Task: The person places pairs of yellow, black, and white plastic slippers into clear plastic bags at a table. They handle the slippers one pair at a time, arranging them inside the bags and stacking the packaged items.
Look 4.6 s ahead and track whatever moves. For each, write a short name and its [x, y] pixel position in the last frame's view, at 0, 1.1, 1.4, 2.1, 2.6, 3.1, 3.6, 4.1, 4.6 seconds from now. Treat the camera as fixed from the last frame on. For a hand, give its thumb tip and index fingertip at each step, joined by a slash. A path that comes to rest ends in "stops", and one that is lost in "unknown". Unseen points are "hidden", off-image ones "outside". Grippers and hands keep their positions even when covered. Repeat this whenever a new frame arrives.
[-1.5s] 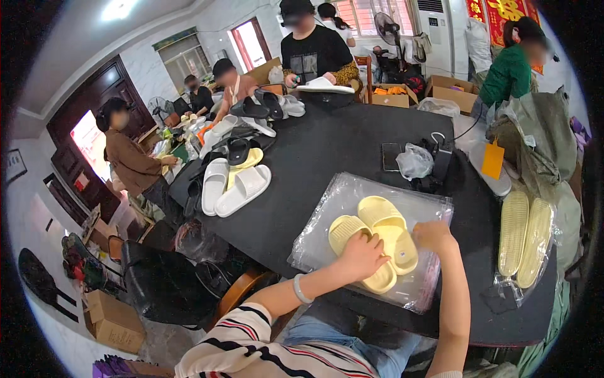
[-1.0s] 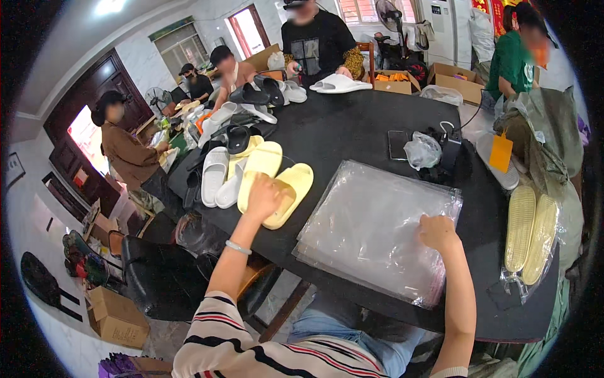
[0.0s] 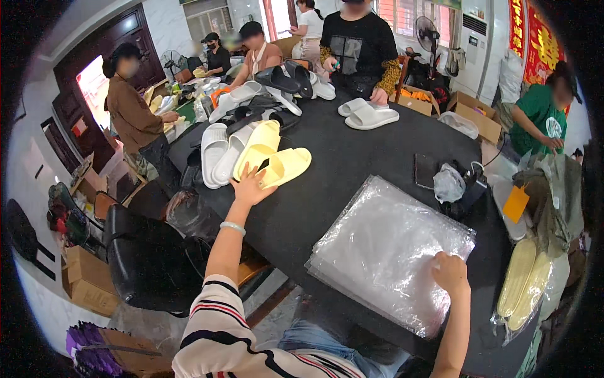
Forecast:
pair of yellow slippers: [524, 283] [524, 283] [524, 283] [524, 283] [524, 283] [524, 283] [524, 280] [519, 278] [520, 267]
clear plastic bag: [524, 291] [524, 291] [524, 291] [524, 291] [524, 291] [524, 291] [524, 289] [518, 286] [519, 276]
left hand: [275, 190]/[264, 171] [326, 209]/[320, 192] [349, 217]/[341, 195] [349, 235]/[352, 210] [349, 233]/[350, 210] [346, 230]/[350, 210] [348, 233]/[351, 212] [335, 229]/[340, 210] [344, 232]/[347, 210]
right hand: [434, 270]/[440, 262] [447, 254]/[457, 238] [465, 242]/[476, 236] [432, 256]/[448, 233] [422, 268]/[442, 236] [407, 300]/[406, 258] [531, 299]/[543, 304] [519, 305]/[521, 305] [523, 296]/[525, 297]

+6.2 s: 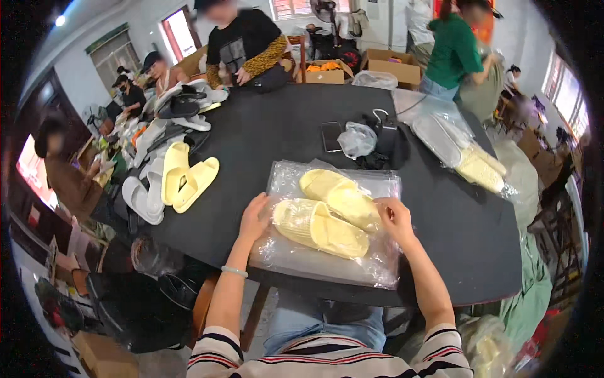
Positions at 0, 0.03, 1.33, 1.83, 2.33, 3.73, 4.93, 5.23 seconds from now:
pair of yellow slippers: [328, 214] [326, 213] [325, 214] [321, 224] [320, 222] [313, 220] [320, 218] [343, 222]
left hand: [270, 213]/[269, 199] [266, 211]/[263, 198] [255, 213]/[255, 214] [248, 239]/[250, 235] [290, 176]/[288, 185] [274, 176]/[276, 179] [282, 177]/[281, 179] [279, 176]/[282, 180]
right hand: [376, 208]/[373, 201] [380, 204]/[377, 198] [376, 211]/[377, 204] [383, 204]/[379, 203] [380, 205]/[379, 200] [398, 192]/[398, 192] [323, 227]/[321, 204] [345, 224]/[345, 212]

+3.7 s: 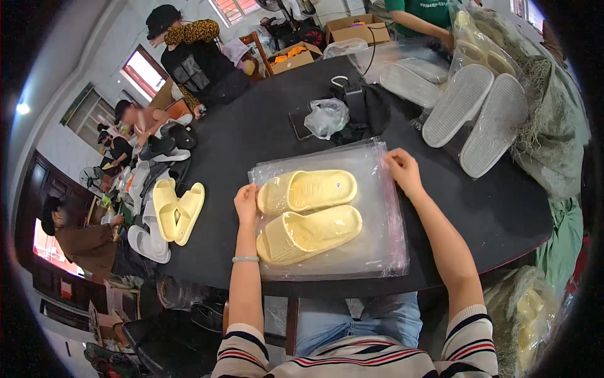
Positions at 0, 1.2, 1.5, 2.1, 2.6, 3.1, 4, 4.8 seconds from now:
pair of yellow slippers: [308, 215] [312, 212] [338, 208] [446, 134] [283, 241] [322, 197] [316, 204] [284, 253]
left hand: [253, 184]/[257, 186] [261, 183]/[261, 184] [258, 183]/[263, 185] [260, 184]/[260, 183] [258, 187]/[262, 181] [256, 187]/[261, 178] [263, 182]/[256, 167] [266, 251]/[266, 244]
right hand: [386, 159]/[387, 159] [313, 223]/[305, 199] [337, 211]/[334, 199] [454, 142]/[455, 123] [283, 237]/[295, 231] [321, 196]/[330, 198] [365, 190]/[362, 176] [369, 187]/[364, 173]

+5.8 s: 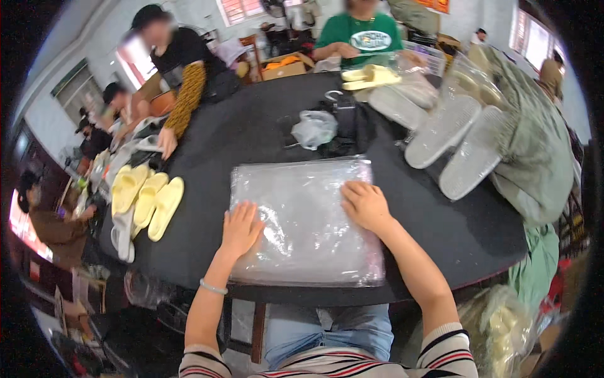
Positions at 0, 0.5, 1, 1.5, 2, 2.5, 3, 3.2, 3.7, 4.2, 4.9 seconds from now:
pair of light grey slippers: [457, 142] [458, 139] [448, 133] [285, 197] [299, 212] [303, 212] [304, 211] [309, 212] [312, 215] [311, 221] [297, 225]
clear plastic bag: [455, 144] [456, 141] [447, 131] [281, 196] [295, 216] [302, 214] [303, 215] [304, 215] [305, 223] [307, 225] [298, 225]
left hand: [261, 224]/[252, 204] [259, 227]/[249, 207] [264, 227]/[252, 207] [265, 226]/[257, 207] [218, 212]/[232, 211] [224, 214]/[228, 205] [221, 210]/[221, 201] [216, 222]/[217, 212] [218, 251]/[211, 237] [230, 273]/[225, 254] [268, 245]/[251, 222]
right hand: [345, 204]/[345, 190] [466, 158]/[492, 162] [460, 153]/[465, 149] [330, 245]/[323, 222] [358, 202]/[376, 211] [363, 196]/[377, 203] [369, 184]/[354, 177] [339, 219]/[329, 214] [386, 240]/[370, 231] [371, 228]/[360, 222] [323, 232]/[321, 211]

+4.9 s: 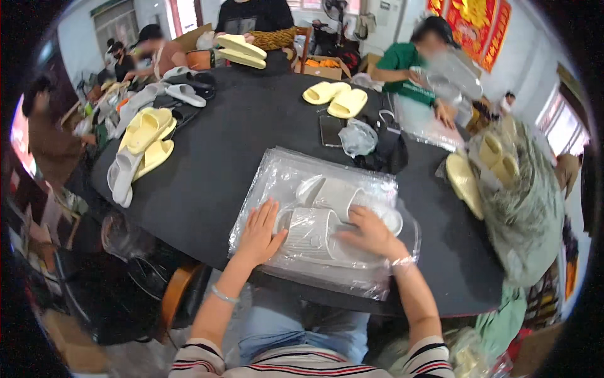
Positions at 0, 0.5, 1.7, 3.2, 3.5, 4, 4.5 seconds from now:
pair of light grey slippers: [338, 220] [342, 209] [368, 225] [328, 222] [324, 220] [248, 230] [173, 189]
clear plastic bag: [332, 221] [331, 218] [315, 220] stops
left hand: [284, 232]/[274, 204] [283, 228]/[278, 203] [285, 216]/[275, 194] [324, 232]/[325, 210] [335, 216]/[329, 200] [231, 231]/[235, 216] [172, 198]/[167, 184]
right hand: [343, 234]/[346, 214] [352, 207]/[350, 194] [381, 227]/[376, 214] [367, 216]/[365, 210] [370, 214]/[367, 209] [364, 221]/[363, 217] [367, 221]/[365, 217]

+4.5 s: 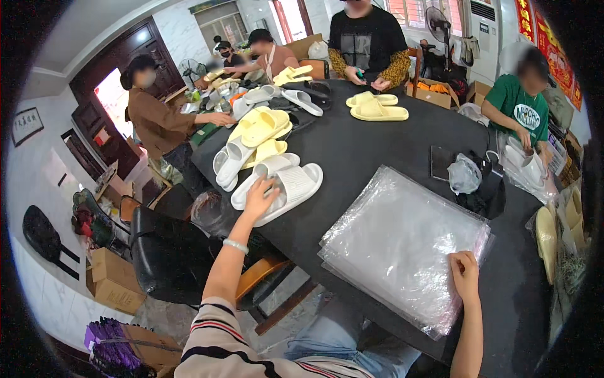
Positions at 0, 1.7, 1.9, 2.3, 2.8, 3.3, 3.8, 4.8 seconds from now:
pair of light grey slippers: [278, 187] [243, 172] [239, 169] [230, 164] stops
left hand: [276, 194]/[274, 181] [271, 188]/[265, 178] [267, 184]/[260, 174] [255, 176]/[250, 168] [274, 178]/[264, 164] [342, 218]/[342, 202] [353, 233]/[354, 209] [356, 235]/[355, 211]
right hand: [454, 262]/[453, 257] [458, 261]/[457, 258] [458, 261]/[457, 258] [460, 262]/[458, 259] [459, 255]/[457, 251] [473, 250]/[483, 239] [507, 251]/[517, 246] [554, 283]/[556, 269]

